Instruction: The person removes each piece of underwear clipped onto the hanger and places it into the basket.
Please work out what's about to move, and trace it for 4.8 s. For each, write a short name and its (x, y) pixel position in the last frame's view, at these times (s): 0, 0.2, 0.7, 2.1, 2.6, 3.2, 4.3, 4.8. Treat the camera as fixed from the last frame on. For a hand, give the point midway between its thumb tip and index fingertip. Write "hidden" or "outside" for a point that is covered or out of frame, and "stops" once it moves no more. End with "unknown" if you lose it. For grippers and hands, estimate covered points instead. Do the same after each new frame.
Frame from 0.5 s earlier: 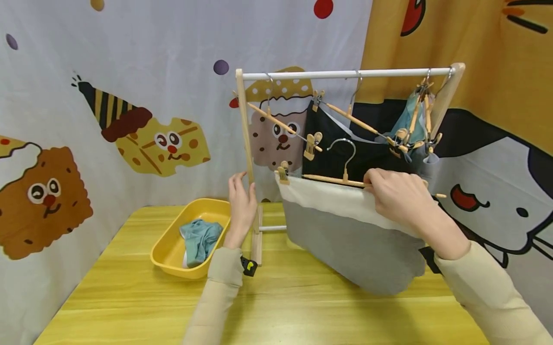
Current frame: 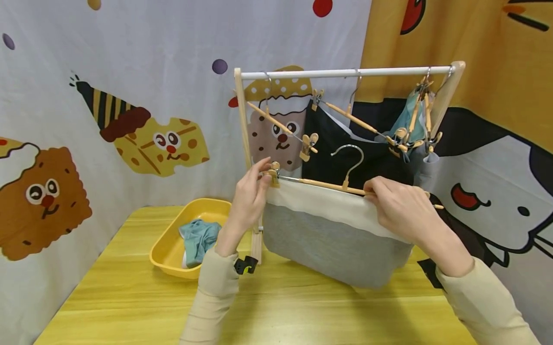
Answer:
grey underwear with white waistband: (335, 233) (335, 233) (330, 238) (324, 242) (323, 241) (323, 244) (321, 245) (322, 249)
wooden clip hanger: (346, 188) (346, 189) (344, 192) (338, 194) (336, 193) (333, 195) stops
left hand: (271, 167) (272, 169) (274, 174) (264, 180) (261, 181) (257, 183) stops
right hand: (369, 196) (371, 198) (368, 199) (364, 199) (362, 200) (361, 199) (359, 201) (350, 212)

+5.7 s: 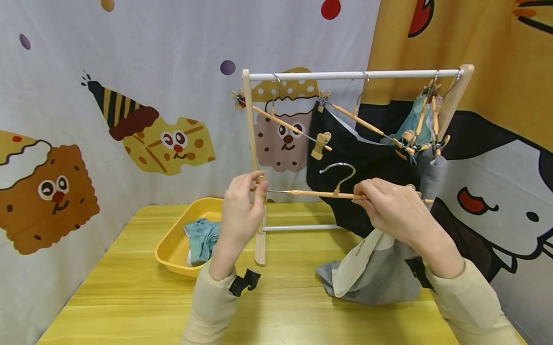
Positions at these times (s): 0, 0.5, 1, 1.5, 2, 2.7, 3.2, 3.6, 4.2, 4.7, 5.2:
grey underwear with white waistband: (372, 271) (369, 272) (369, 273) (367, 262) (358, 265) (355, 264) (347, 301) stops
wooden clip hanger: (337, 195) (323, 197) (321, 202) (305, 199) (299, 199) (295, 199) (295, 199) (299, 197) (306, 201) (310, 200) (316, 196)
left hand: (267, 177) (309, 196) (314, 204) (299, 201) (293, 200) (288, 201) (287, 201) (293, 199) (300, 203) (306, 204) (357, 288)
right hand: (355, 199) (345, 202) (340, 204) (367, 186) (371, 191) (368, 188) (366, 187) (355, 181) (322, 204) (328, 203) (333, 197)

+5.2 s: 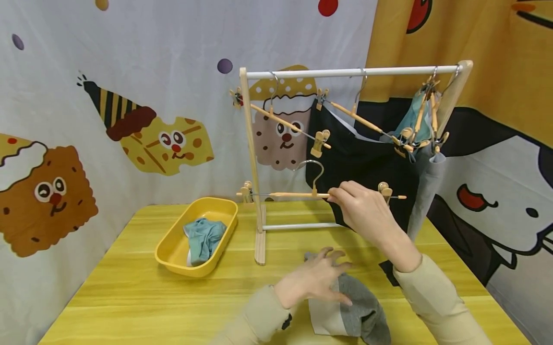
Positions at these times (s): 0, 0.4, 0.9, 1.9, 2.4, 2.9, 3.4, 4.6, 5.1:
grey underwear with white waistband: (350, 305) (351, 304) (343, 307) (240, 225) (195, 208) (189, 226) (191, 232) (185, 237) (185, 237)
wooden clip hanger: (314, 195) (317, 194) (319, 196) (323, 193) (324, 193) (324, 193) (327, 194) (344, 161) (336, 152)
left hand: (357, 286) (364, 316) (345, 303) (236, 219) (185, 205) (198, 220) (202, 216) (257, 162) (257, 163)
right hand: (332, 196) (335, 197) (336, 196) (342, 196) (341, 197) (342, 197) (345, 197) (365, 169) (354, 161)

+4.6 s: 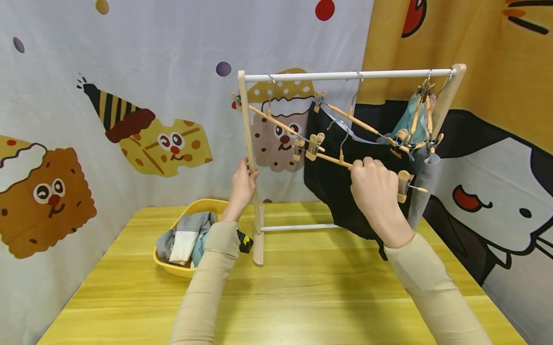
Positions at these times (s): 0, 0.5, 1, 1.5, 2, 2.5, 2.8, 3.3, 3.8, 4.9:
wooden clip hanger: (341, 162) (333, 154) (322, 130) (305, 106) (287, 118) (279, 118) stops
right hand: (361, 170) (351, 162) (339, 138) (319, 114) (297, 128) (285, 121) (295, 101) (346, 101) (359, 124) (363, 125)

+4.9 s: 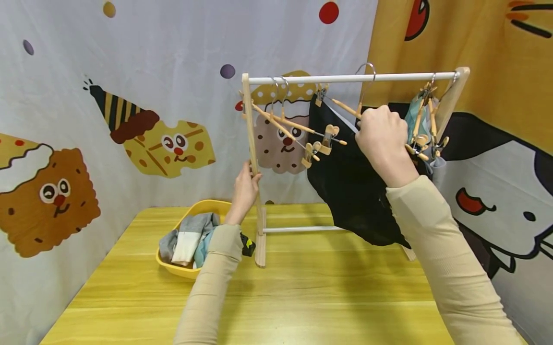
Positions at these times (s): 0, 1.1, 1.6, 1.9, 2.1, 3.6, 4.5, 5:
black underwear: (356, 180) (349, 220) (343, 233) (341, 238) (335, 238) (315, 242) (363, 285) (369, 283)
wooden clip hanger: (359, 115) (350, 167) (348, 188) (343, 196) (339, 199) (328, 196) stops
left hand: (259, 166) (257, 173) (275, 169) (281, 168) (278, 167) (263, 172) (261, 173) (258, 165)
right hand: (366, 127) (360, 178) (358, 198) (354, 205) (351, 207) (337, 200) (332, 200) (332, 200)

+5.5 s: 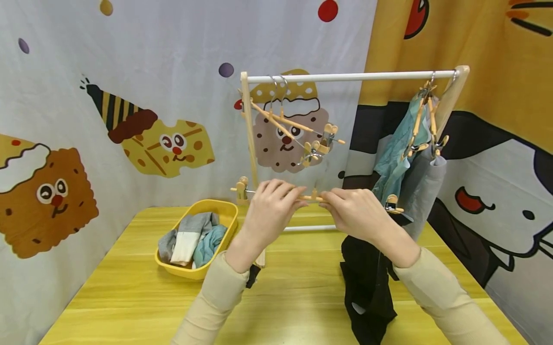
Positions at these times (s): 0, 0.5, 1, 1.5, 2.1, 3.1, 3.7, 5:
black underwear: (368, 283) (366, 282) (356, 271) (350, 268) (349, 268) (350, 292) (350, 292) (355, 296)
wooden clip hanger: (314, 198) (314, 202) (298, 194) (295, 193) (295, 194) (297, 194) (305, 197) (320, 193)
left hand: (307, 197) (307, 202) (293, 193) (290, 193) (290, 194) (291, 193) (299, 197) (361, 285)
right hand: (322, 202) (325, 207) (361, 191) (368, 192) (368, 194) (371, 191) (332, 200) (339, 200)

